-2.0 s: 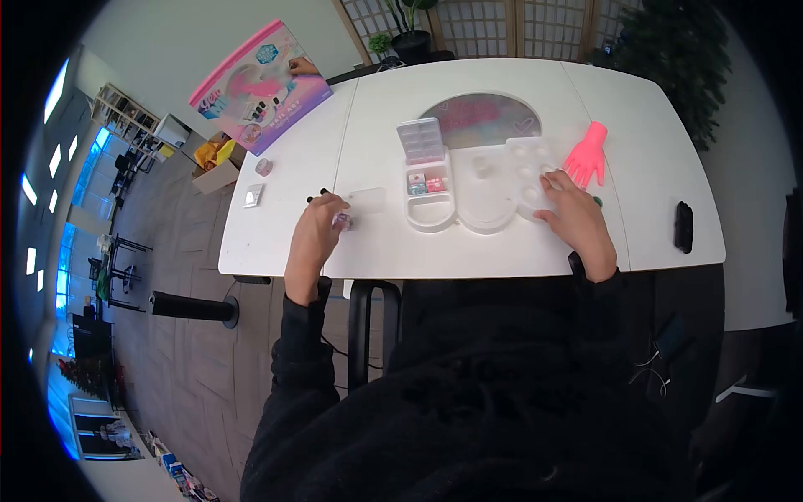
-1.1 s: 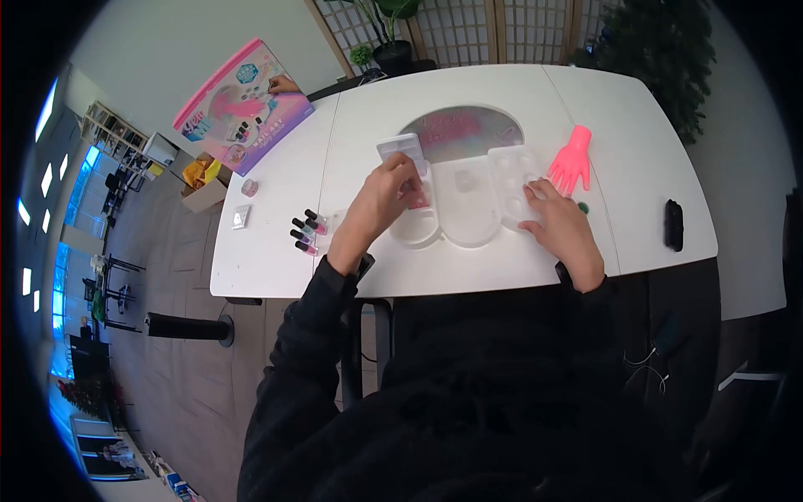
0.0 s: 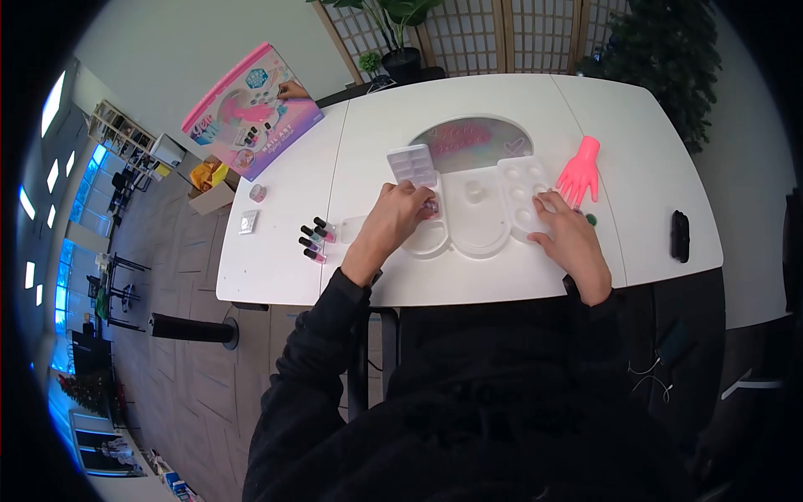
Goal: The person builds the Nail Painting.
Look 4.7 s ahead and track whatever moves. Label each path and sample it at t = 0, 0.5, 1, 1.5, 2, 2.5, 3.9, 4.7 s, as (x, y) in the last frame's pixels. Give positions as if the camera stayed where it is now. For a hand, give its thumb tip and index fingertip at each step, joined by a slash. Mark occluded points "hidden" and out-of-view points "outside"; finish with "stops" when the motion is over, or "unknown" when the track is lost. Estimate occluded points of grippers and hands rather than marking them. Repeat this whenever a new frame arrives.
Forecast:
clear plastic compartment cover: (354, 228) (354, 228) (354, 228) (354, 228) (362, 226) (369, 224) (419, 205) (417, 206)
left hand: (427, 210)/(429, 199) (421, 204)/(427, 197) (426, 211)/(428, 206) (419, 211)/(430, 193) (385, 212)/(394, 172) (369, 235)/(374, 213) (420, 220)/(426, 187) (301, 234)/(296, 231)

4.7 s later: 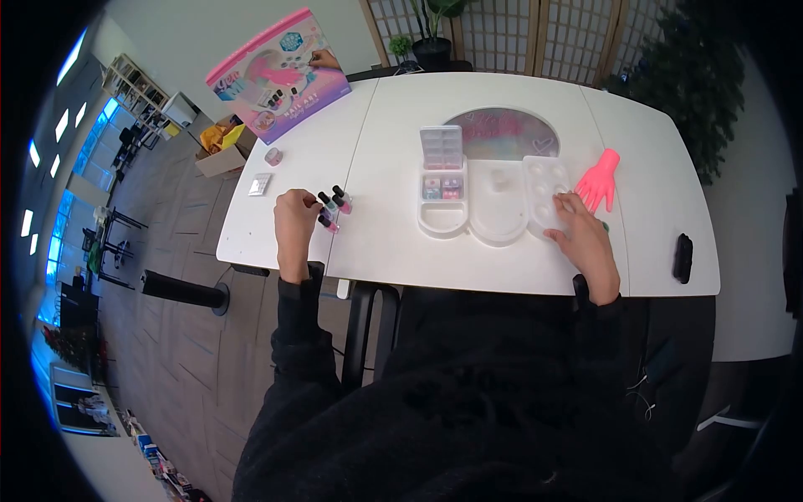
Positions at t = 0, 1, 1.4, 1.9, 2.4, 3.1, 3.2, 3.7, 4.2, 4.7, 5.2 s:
lavender nail polish bottle: (322, 211) (429, 204) stops
teal nail polish bottle: (329, 203) (329, 203) (329, 203) (329, 203) (329, 201) (331, 181) (349, 181) (438, 200) (443, 208) stops
left hand: (317, 201)/(312, 197) (435, 208)/(432, 194) (434, 206)/(430, 183) (324, 193)/(318, 180) (321, 195)/(321, 186) (312, 176)/(321, 162) (330, 178)/(340, 165) (425, 191)/(438, 183) (437, 199)/(449, 189) (413, 187)/(418, 165) (346, 175)/(341, 171)

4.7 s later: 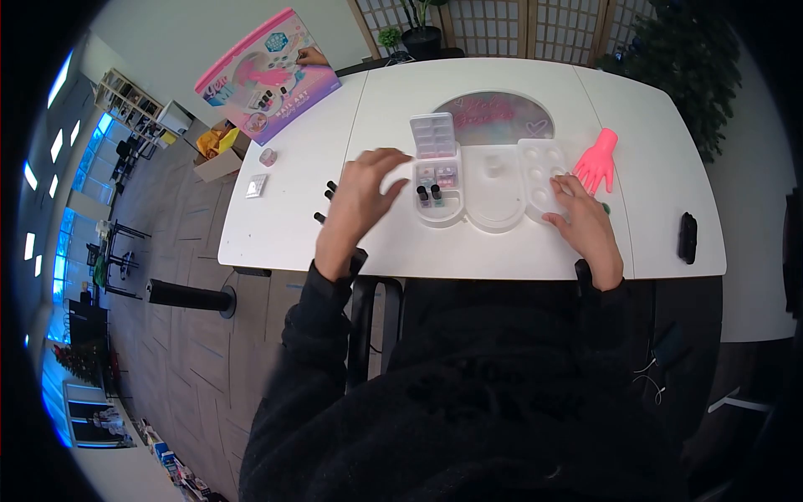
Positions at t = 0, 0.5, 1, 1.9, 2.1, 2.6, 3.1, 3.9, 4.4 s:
pale pink nail polish bottle: (334, 187) (341, 177) (445, 190) (451, 185) (452, 188) (451, 195) stops
pink nail polish bottle: (321, 220) (321, 220) (321, 220) (321, 220) (321, 220) (321, 220) (321, 220) (350, 213) (432, 206)
left hand: (406, 178)/(409, 156) (339, 171)/(334, 167) (437, 188)/(445, 173) (459, 187)/(451, 178) (460, 192)/(452, 182) (352, 181)/(346, 157) (311, 222)/(304, 200) (345, 212)/(350, 199) (422, 207)/(436, 201)

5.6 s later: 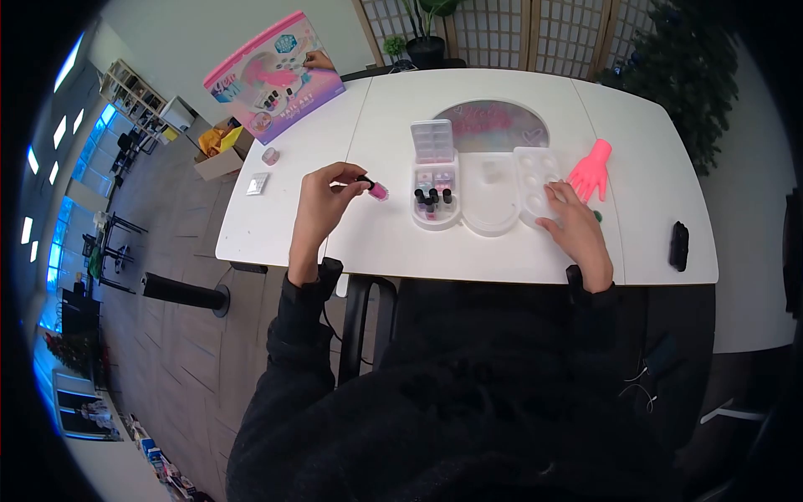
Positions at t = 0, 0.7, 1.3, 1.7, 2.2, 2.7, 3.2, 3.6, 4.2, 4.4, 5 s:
pink nail polish bottle: (373, 187) (440, 207) (438, 209) (440, 206) (442, 206) (444, 206) (444, 206) hidden hidden hidden hidden
pink practice hand: (592, 171) (592, 171) (592, 171) (592, 171) (592, 171) (586, 169) (592, 166) (600, 168) (493, 164) stops
left hand: (363, 182)/(362, 171) (440, 207)/(443, 193) (437, 209)/(440, 197) (439, 207)/(438, 193) (469, 182)/(469, 171) (469, 153)/(472, 142) (472, 158)/(475, 148) (487, 168)/(492, 158) (484, 173)/(493, 150) (481, 176)/(492, 154) (492, 170)/(483, 148)

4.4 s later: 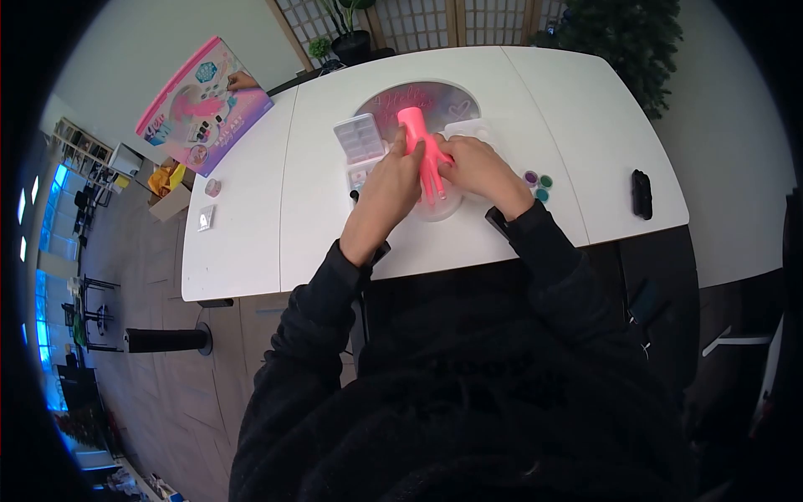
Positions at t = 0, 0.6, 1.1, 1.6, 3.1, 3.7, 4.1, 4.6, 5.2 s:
purple glitter jar: (531, 178) (531, 178) (530, 177) (534, 149) (460, 140) stops
green glitter jar: (546, 181) (546, 181) (546, 181) (546, 181) (531, 152) (482, 137) stops
silver glitter jar: (520, 199) (520, 199) (520, 199) (520, 199) (520, 199) (520, 199) (520, 199) (519, 196) (464, 158)
left hand: (413, 166)/(422, 140) (426, 157)/(413, 135) (445, 167)/(437, 139) (442, 175)/(436, 145) stops
right hand: (443, 163)/(443, 151) (442, 165)/(439, 154) (534, 168)/(533, 157) (532, 156)/(534, 142) (528, 155)/(529, 140) (487, 143)/(480, 134) (530, 177)/(524, 165) (524, 196)/(525, 182) (462, 164)/(460, 153)

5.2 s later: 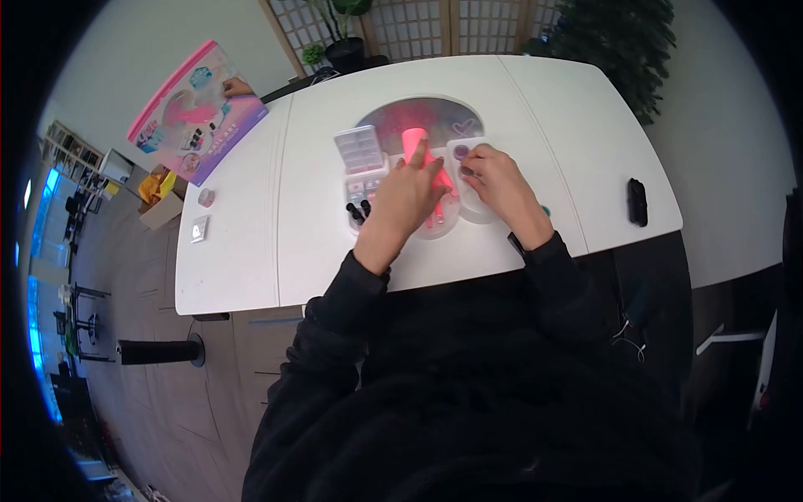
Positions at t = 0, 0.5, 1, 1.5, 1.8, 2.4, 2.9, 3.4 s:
teal glitter jar: (546, 211) (539, 195) (532, 181) (491, 169) stops
pink glitter jar: (522, 227) (522, 227) (522, 227) (522, 227) (520, 227) (494, 187) (474, 195) (473, 194)
right hand: (465, 177)/(464, 166) (492, 173)/(492, 156) (534, 183)/(537, 171) (494, 173)/(494, 158) (520, 220)/(524, 207) (495, 188)/(496, 173) (474, 199)/(476, 186) (534, 221)/(539, 203)

